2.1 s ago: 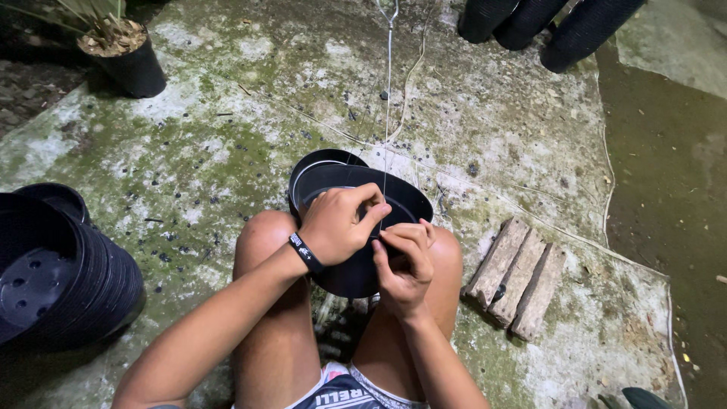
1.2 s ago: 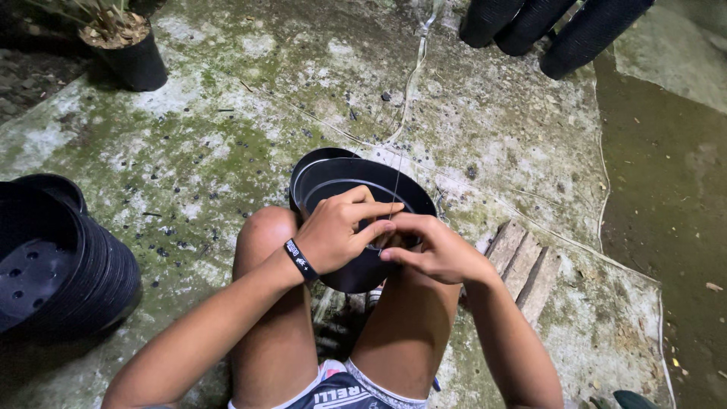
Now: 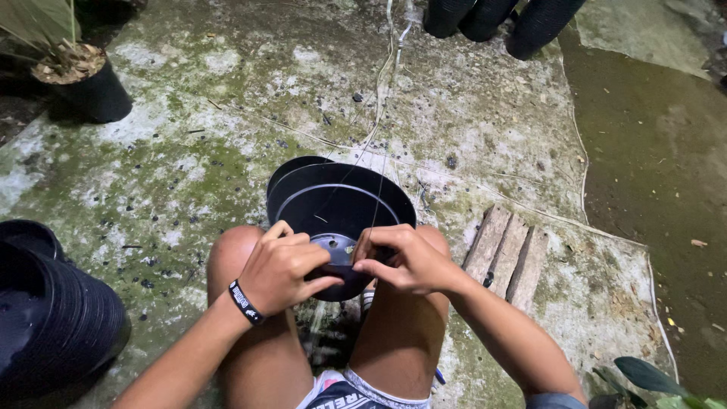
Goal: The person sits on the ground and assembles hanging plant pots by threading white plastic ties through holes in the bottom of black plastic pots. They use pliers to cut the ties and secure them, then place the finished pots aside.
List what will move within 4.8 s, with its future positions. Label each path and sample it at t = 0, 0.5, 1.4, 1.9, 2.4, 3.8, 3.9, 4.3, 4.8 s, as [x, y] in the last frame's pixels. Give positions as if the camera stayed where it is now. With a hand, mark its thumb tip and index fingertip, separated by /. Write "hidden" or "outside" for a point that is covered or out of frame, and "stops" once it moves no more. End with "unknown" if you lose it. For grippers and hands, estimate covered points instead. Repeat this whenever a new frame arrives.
black plastic pot: [343, 225] [331, 201] [318, 166] [314, 166] [321, 158] [319, 196] [329, 203] [337, 216] [336, 219]
wire pot hanger with hook: [384, 131] [402, 123] [420, 106] [425, 115] [454, 126] [344, 101] [364, 107] [371, 130] [364, 127]
left hand: [335, 283]/[321, 265] [348, 264]/[333, 253] [337, 220]/[331, 227] [346, 221]/[338, 228] [348, 222]/[341, 223] [331, 244]/[331, 221] [340, 255]/[342, 235] [354, 260]/[344, 247] [355, 231]/[346, 239]
right hand: [358, 267]/[362, 261] [362, 238]/[365, 240] [363, 211]/[356, 215] [368, 205]/[361, 210] [369, 203]/[355, 216] [380, 233]/[378, 210] [362, 230]/[358, 208] [365, 233]/[355, 227] [356, 264]/[353, 248]

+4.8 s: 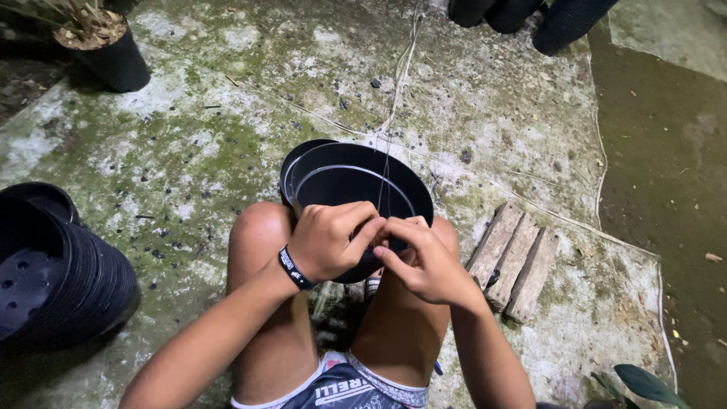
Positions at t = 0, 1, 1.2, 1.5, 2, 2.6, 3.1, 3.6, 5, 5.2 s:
black plastic pot: [359, 207] [357, 208] [357, 211] [356, 211] [357, 212] [359, 207] [357, 207] [357, 181] [348, 197] [348, 186]
wire pot hanger with hook: [395, 114] [392, 114] [393, 113] [393, 113] [394, 112] [402, 110] [422, 122] [461, 110] [423, 113] [446, 114]
left hand: [379, 220]/[368, 227] [382, 224]/[370, 224] [382, 223]/[371, 224] [381, 219]/[370, 220] [382, 217]/[370, 218] [377, 227]/[375, 221] [356, 271]/[338, 255] [365, 242]/[359, 242] [375, 245]/[364, 241] [372, 243]/[368, 245]
right hand: [376, 253]/[374, 237] [373, 254]/[380, 248] [370, 256]/[375, 253] [369, 253]/[375, 246] [372, 253]/[377, 245] [384, 260]/[377, 235] [371, 261]/[377, 257] [387, 236]/[396, 238] [381, 230]/[385, 233] [384, 232]/[385, 235]

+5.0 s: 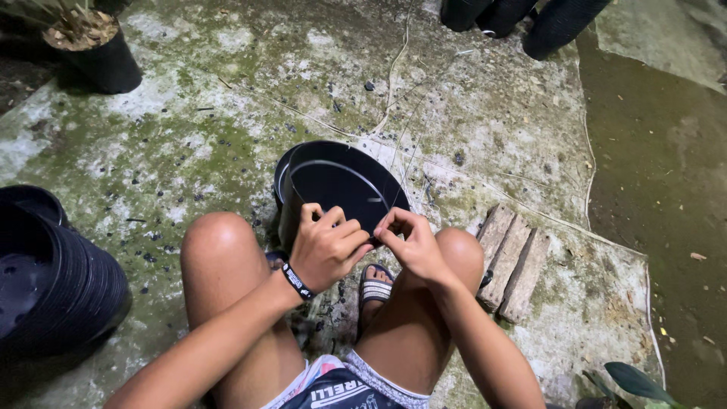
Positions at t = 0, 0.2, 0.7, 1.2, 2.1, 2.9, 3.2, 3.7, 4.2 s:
black plastic pot: [343, 199] [343, 188] [339, 189] [348, 185] [349, 156] [344, 149] [352, 167] [352, 183] [346, 157]
wire pot hanger with hook: [418, 114] [440, 115] [422, 106] [432, 102] [496, 119] [487, 108] [430, 91] [412, 100] [400, 108]
left hand: [370, 246]/[359, 243] [367, 244]/[363, 246] [373, 235]/[369, 225] [373, 233]/[367, 226] [372, 232]/[374, 232] [373, 226]/[373, 224] [363, 216]/[357, 172] [342, 212]/[296, 174] [340, 214]/[351, 207]
right hand: [376, 232]/[381, 234] [379, 233]/[380, 236] [381, 222]/[381, 221] [382, 222]/[386, 221] [381, 218]/[388, 219] [383, 209]/[375, 218] [377, 201]/[370, 216] [384, 201]/[380, 213] [375, 215]/[373, 221]

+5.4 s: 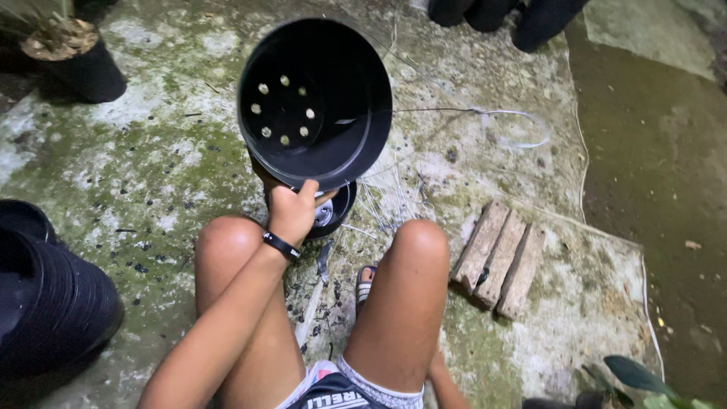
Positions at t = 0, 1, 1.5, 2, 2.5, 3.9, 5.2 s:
black plastic pot: [315, 105] [314, 111] [306, 112] [312, 111] [328, 113] [299, 149] [301, 117]
wire pot hanger with hook: [437, 111] [479, 155] [471, 160] [465, 162] [461, 172] [421, 234] [403, 182]
blue-handled pliers: hidden [449, 274] [364, 223] [362, 219] [365, 221] [361, 219] [349, 270]
left hand: [318, 178]/[325, 169] [330, 193]/[300, 176] [324, 195]/[260, 167] [329, 200]/[306, 165] [340, 200]/[289, 169] [338, 199]/[336, 195] [327, 185]/[339, 189]
right hand: [411, 331]/[415, 323] [455, 285]/[438, 277] [364, 247]/[371, 242] [360, 238]/[371, 233] [361, 235]/[372, 233] [360, 233]/[364, 221] [343, 283]/[340, 276]

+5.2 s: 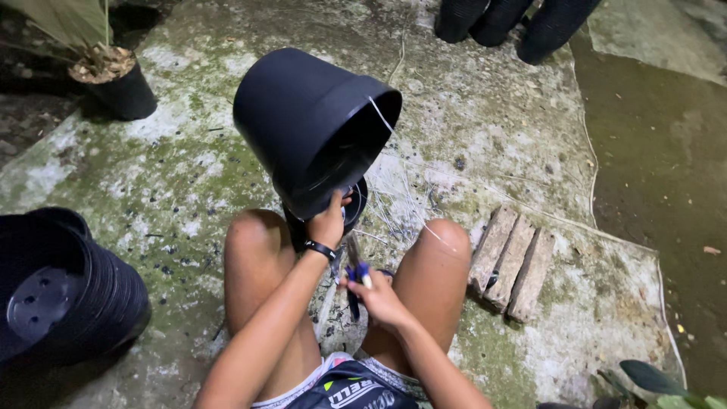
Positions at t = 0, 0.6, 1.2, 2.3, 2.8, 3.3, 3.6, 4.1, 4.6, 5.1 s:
black plastic pot: [315, 127] [389, 182] [392, 204] [307, 150] [314, 159] [320, 162] [323, 159] [330, 142] [332, 139] [335, 148]
wire pot hanger with hook: [409, 187] [426, 184] [410, 141] [429, 164] [439, 183] [445, 188] [443, 198] [443, 206] [438, 211] [406, 154]
blue-handled pliers: [357, 270] [487, 169] [460, 181] [382, 241] [383, 224] [383, 222] [384, 224] [380, 215] [375, 219] [380, 225]
left hand: [337, 190]/[349, 193] [346, 215]/[354, 219] [336, 211]/[340, 234] [290, 181]/[284, 122] [303, 195]/[305, 139] [312, 198]/[315, 144] [319, 200]/[326, 147] [337, 192]/[358, 156] [336, 189]/[362, 166] [317, 164]/[333, 133]
right hand: [350, 282]/[348, 276] [455, 174]/[482, 161] [447, 196]/[455, 192] [389, 253]/[394, 243] [390, 241]/[397, 233] [389, 241]/[396, 228] [385, 240]/[395, 234] [376, 232]/[388, 225] [371, 239]/[381, 246] [370, 242]/[365, 240]

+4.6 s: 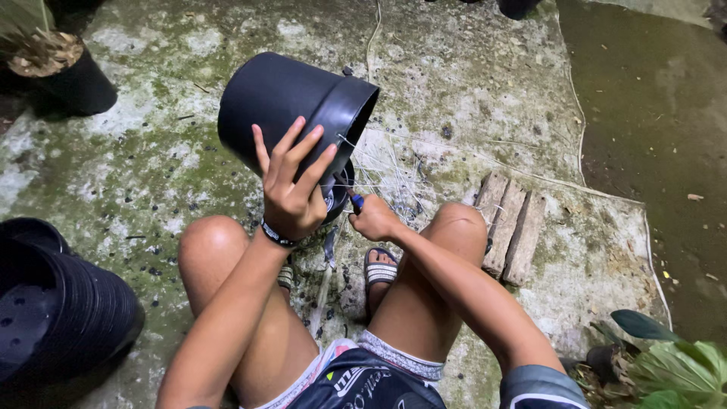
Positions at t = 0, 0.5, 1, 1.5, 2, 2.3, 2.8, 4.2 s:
black plastic pot: [295, 119] [301, 128] [308, 61] [313, 92] [319, 120] [320, 99] [324, 95] [327, 101]
wire pot hanger with hook: [420, 187] [381, 127] [312, 37] [315, 67] [321, 59] [325, 54] [332, 43] [300, 55]
blue-handled pliers: [354, 200] [361, 205] [375, 218] [435, 208] [427, 237] [422, 243] stops
left hand: [308, 174]/[333, 147] [285, 147]/[297, 110] [266, 76]/[250, 55] [275, 96]/[267, 84] [293, 122]/[268, 112] [319, 64]/[292, 42] [343, 10]/[342, 14] outside/[306, 8]
right hand: [354, 217]/[365, 223] [353, 221]/[347, 219] [360, 251]/[350, 236] [423, 241]/[413, 229] [425, 258]/[435, 250] [413, 229]/[421, 217] [326, 141]/[315, 132] [336, 152]/[326, 153]

